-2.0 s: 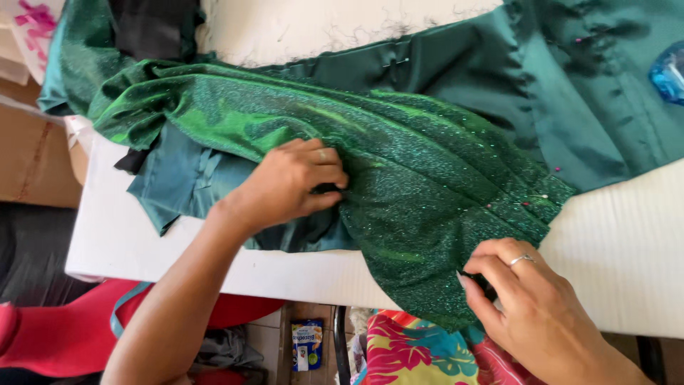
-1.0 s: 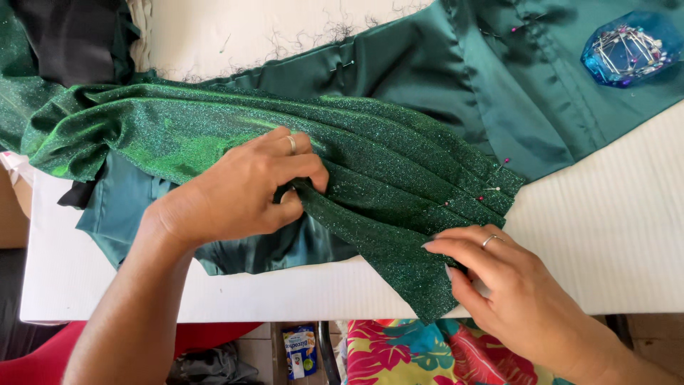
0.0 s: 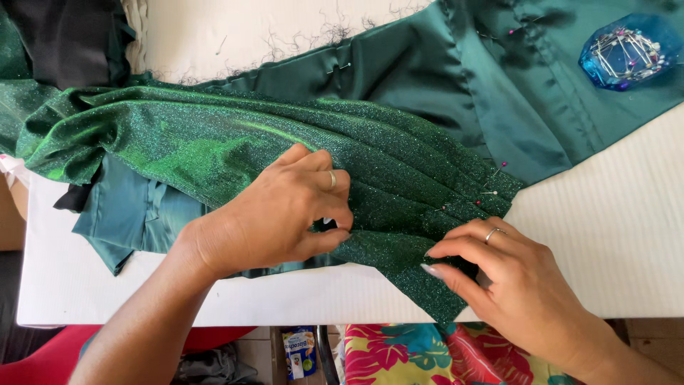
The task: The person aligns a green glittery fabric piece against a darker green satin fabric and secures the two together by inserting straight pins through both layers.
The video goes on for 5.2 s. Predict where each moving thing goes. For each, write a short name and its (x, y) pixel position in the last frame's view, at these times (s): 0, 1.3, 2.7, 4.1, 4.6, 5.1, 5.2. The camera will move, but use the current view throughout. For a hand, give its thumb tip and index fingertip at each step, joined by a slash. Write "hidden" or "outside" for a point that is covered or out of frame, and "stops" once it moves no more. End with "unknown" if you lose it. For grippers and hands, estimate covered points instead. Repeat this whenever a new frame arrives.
green glittery fabric piece: (299, 139) (293, 149) (289, 146) (298, 133) (299, 122) (297, 136) (296, 135)
left hand: (354, 235)/(337, 237) (366, 225)/(381, 234) (251, 197)/(254, 188) (363, 233)/(360, 232) (377, 213)/(377, 215) (362, 282)/(362, 236) (363, 271)/(361, 243)
right hand: (433, 270)/(434, 255) (445, 253)/(431, 241) (412, 263)/(395, 237) (386, 299)/(401, 251) (441, 243)/(426, 225) (412, 270)/(418, 267) (415, 270)/(422, 269)

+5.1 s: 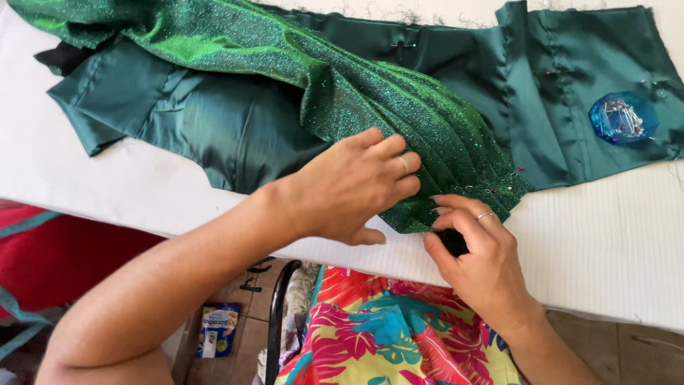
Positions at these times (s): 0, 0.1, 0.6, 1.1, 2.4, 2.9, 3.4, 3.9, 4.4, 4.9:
red-headed straight pin: hidden hidden hidden hidden (495, 195) (518, 208) (540, 221) hidden hidden hidden
left hand: (378, 233)/(400, 187) (386, 222)/(398, 193) (415, 182)/(409, 185) (434, 184)/(420, 188) (489, 289)/(491, 200) (481, 296)/(495, 198) (478, 296)/(494, 197) (466, 298)/(482, 199) (464, 295)/(483, 200) (469, 293)/(486, 204)
right hand: (431, 232)/(440, 228) (435, 232)/(445, 231) (452, 216)/(451, 206) (453, 221)/(440, 204) (522, 210)/(517, 194) (503, 195)/(520, 203) (581, 221)/(575, 227) (474, 196)/(480, 189) (468, 199)/(480, 194) (509, 194)/(516, 202)

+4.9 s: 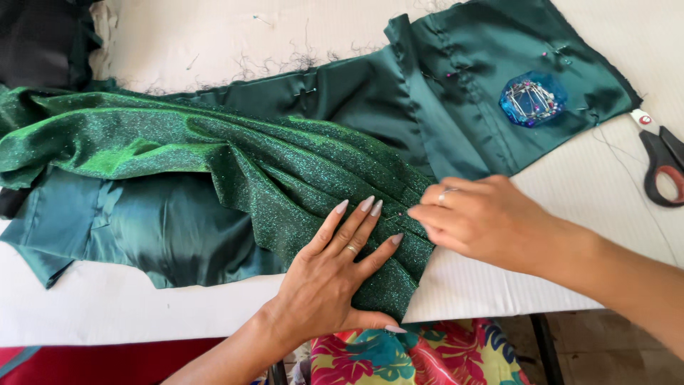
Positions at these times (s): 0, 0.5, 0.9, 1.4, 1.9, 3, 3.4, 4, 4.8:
green glittery fabric piece: (251, 160) (251, 160) (251, 160) (251, 160) (251, 160) (259, 159) (263, 152) (266, 154) (264, 158)
pink-headed straight pin: (400, 216) (402, 212) (470, 235) (473, 238) stops
white-headed straight pin: (431, 204) (431, 204) (431, 204) (430, 204) (451, 200) hidden hidden (498, 210) (498, 210)
left hand: (401, 333)/(402, 235) (399, 336)/(400, 236) (423, 315)/(406, 227) (435, 309)/(425, 203) (434, 307)/(426, 207) (371, 249)/(336, 234) (418, 207)/(391, 191) (420, 193)/(419, 198) (416, 193)/(414, 198)
right hand: (427, 215)/(434, 222) (432, 216)/(429, 223) (491, 236)/(491, 232) (442, 199)/(463, 207) (480, 199)/(477, 209) (457, 214)/(440, 203) (465, 207)/(455, 188) (465, 195)/(458, 190) (472, 190)/(454, 193)

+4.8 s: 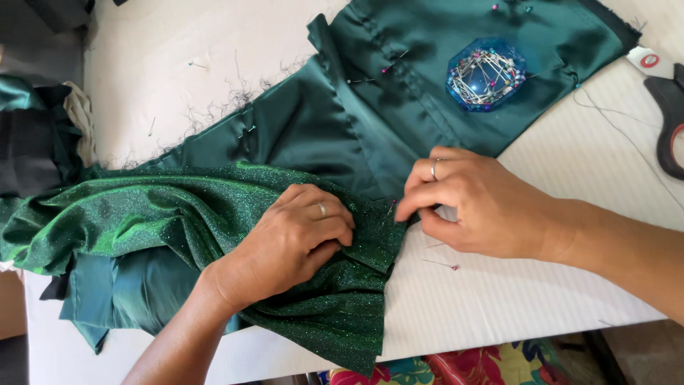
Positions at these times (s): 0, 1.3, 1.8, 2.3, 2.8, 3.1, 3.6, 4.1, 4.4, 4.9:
green glittery fabric piece: (219, 214) (207, 221) (206, 220) (207, 221) (204, 223) (205, 224) (205, 222) (207, 222) stops
magenta-headed straight pin: (390, 207) (390, 207) (388, 210) (386, 214) (384, 212) (384, 211) (385, 212) (389, 191) (379, 185) (371, 178)
left hand: (346, 237)/(344, 244) (359, 237)/(342, 242) (370, 295)/(360, 243) (355, 266)/(363, 246) (341, 257)/(355, 240) (336, 249)/(351, 231) (344, 263)/(362, 246) (349, 266)/(372, 243) (343, 255)/(362, 239) (333, 255)/(356, 239)
right hand: (420, 212)/(400, 219) (407, 210)/(394, 199) (395, 211)/(394, 200) (395, 206)/(406, 200) (389, 201)/(410, 200) (390, 202)/(410, 199) (391, 198)/(414, 198) (402, 174)/(420, 176) (395, 195)/(398, 200) (386, 190)/(394, 198)

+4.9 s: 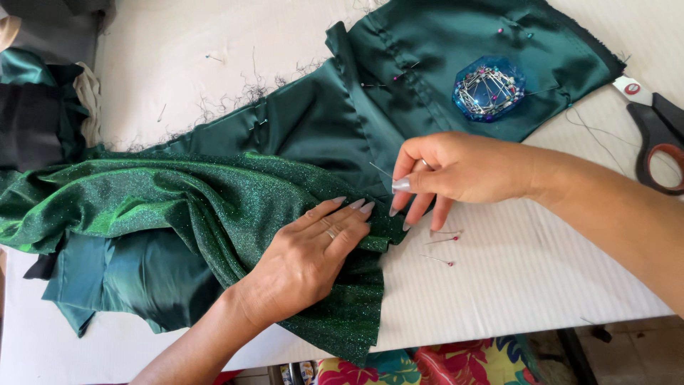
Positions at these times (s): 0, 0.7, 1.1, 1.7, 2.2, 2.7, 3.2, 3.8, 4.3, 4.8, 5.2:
magenta-headed straight pin: (382, 171) hidden hidden hidden hidden hidden hidden hidden (382, 202) (388, 206) (389, 204)
left hand: (344, 238)/(366, 225) (339, 236)/(358, 220) (338, 231)/(358, 217) (359, 259)/(363, 241) (359, 254)/(363, 238) (359, 254)/(365, 238) (356, 249)/(362, 234) (361, 258)/(365, 248) stops
right hand: (396, 182)/(402, 191) (416, 253)/(412, 214) (409, 215)/(405, 204) (408, 207)/(407, 202) (416, 209)/(407, 203) (412, 210)/(393, 202) (412, 207)/(395, 205) (416, 215)/(395, 204) (397, 203)/(413, 204) (402, 204)/(417, 205) (400, 203)/(418, 201)

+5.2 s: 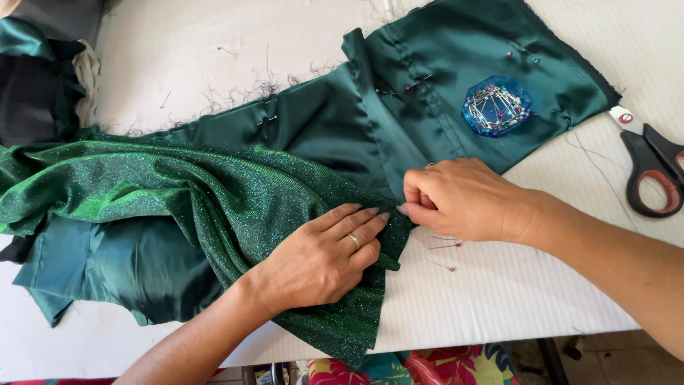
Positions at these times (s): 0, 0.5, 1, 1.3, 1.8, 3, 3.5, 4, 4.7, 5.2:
magenta-headed straight pin: (395, 207) (395, 207) (394, 206) (444, 168) (432, 167) (432, 153) (386, 187) (389, 188) (389, 188) (402, 199)
left hand: (369, 260)/(373, 246) (369, 264)/(378, 239) (387, 278)/(390, 231) (385, 280)/(391, 230) (398, 292)/(401, 232) (404, 304)/(410, 233) (404, 302)/(409, 230) (401, 301)/(408, 229) (408, 299)/(411, 228) (409, 302)/(411, 229)
right hand: (406, 208)/(423, 207) (406, 208)/(424, 207) (407, 206)/(423, 209) (460, 179)/(460, 177) (437, 177)/(438, 167) (444, 155)/(439, 150) (387, 188)/(392, 187) (399, 187)/(398, 188) (397, 186)/(403, 188) (410, 189)/(416, 196)

